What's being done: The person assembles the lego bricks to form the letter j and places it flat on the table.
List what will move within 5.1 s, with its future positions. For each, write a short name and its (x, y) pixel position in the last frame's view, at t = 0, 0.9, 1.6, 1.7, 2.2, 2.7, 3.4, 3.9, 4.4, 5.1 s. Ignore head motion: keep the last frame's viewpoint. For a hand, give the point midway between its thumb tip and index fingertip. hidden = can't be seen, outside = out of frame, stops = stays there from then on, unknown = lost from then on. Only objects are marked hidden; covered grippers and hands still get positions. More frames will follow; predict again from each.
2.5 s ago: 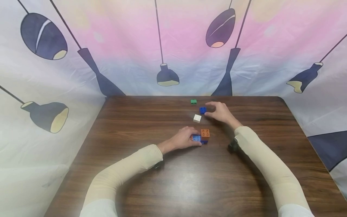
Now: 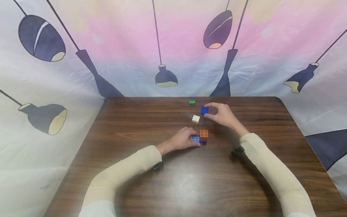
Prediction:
dark blue square lego brick: (205, 110) (205, 120) (205, 128) (205, 130) stops
right hand: (200, 111) (200, 121) (201, 129) (200, 130) stops

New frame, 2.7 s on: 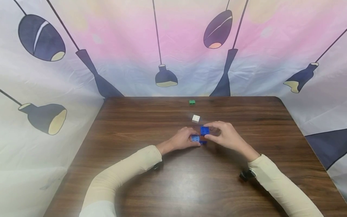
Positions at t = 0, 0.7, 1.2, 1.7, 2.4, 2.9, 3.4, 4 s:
right hand: (201, 131) (200, 132) (200, 133) (200, 133) (200, 132) (204, 123) (200, 118) (195, 118)

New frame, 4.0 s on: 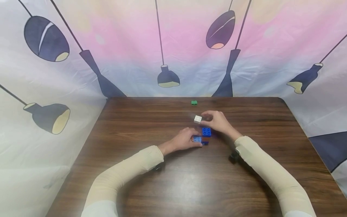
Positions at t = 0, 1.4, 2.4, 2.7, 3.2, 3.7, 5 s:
white square lego brick: (198, 119) (200, 118) (206, 114) (207, 115) (207, 118) (208, 122) (207, 129)
right hand: (197, 119) (195, 119) (202, 114) (202, 115) (203, 118) (203, 121) (203, 130)

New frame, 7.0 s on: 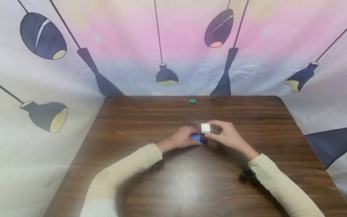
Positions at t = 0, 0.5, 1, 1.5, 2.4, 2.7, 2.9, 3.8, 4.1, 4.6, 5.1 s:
dark blue square lego brick: (203, 134) (204, 134) (203, 130) (203, 122) (202, 117) stops
white square lego brick: (205, 128) (206, 128) (205, 124) (204, 116) (203, 112) stops
orange, blue and red lego assembly: (200, 138) (200, 138) (200, 138) (201, 134) (201, 131) stops
left hand: (196, 139) (190, 138) (188, 137) (188, 133) (188, 130) stops
right hand: (202, 130) (202, 130) (202, 126) (201, 117) (200, 114) (200, 114) (199, 114) (199, 115) (200, 111) (196, 102) (191, 101)

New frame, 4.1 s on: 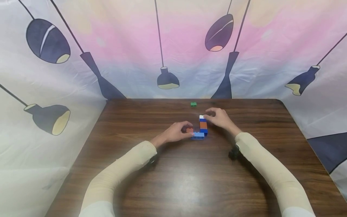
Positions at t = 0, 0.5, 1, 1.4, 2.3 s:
small green lego brick: (194, 104) (194, 104) (194, 104) (192, 104) (199, 110)
right hand: (201, 114) (197, 105) (192, 104) (190, 105) (197, 109)

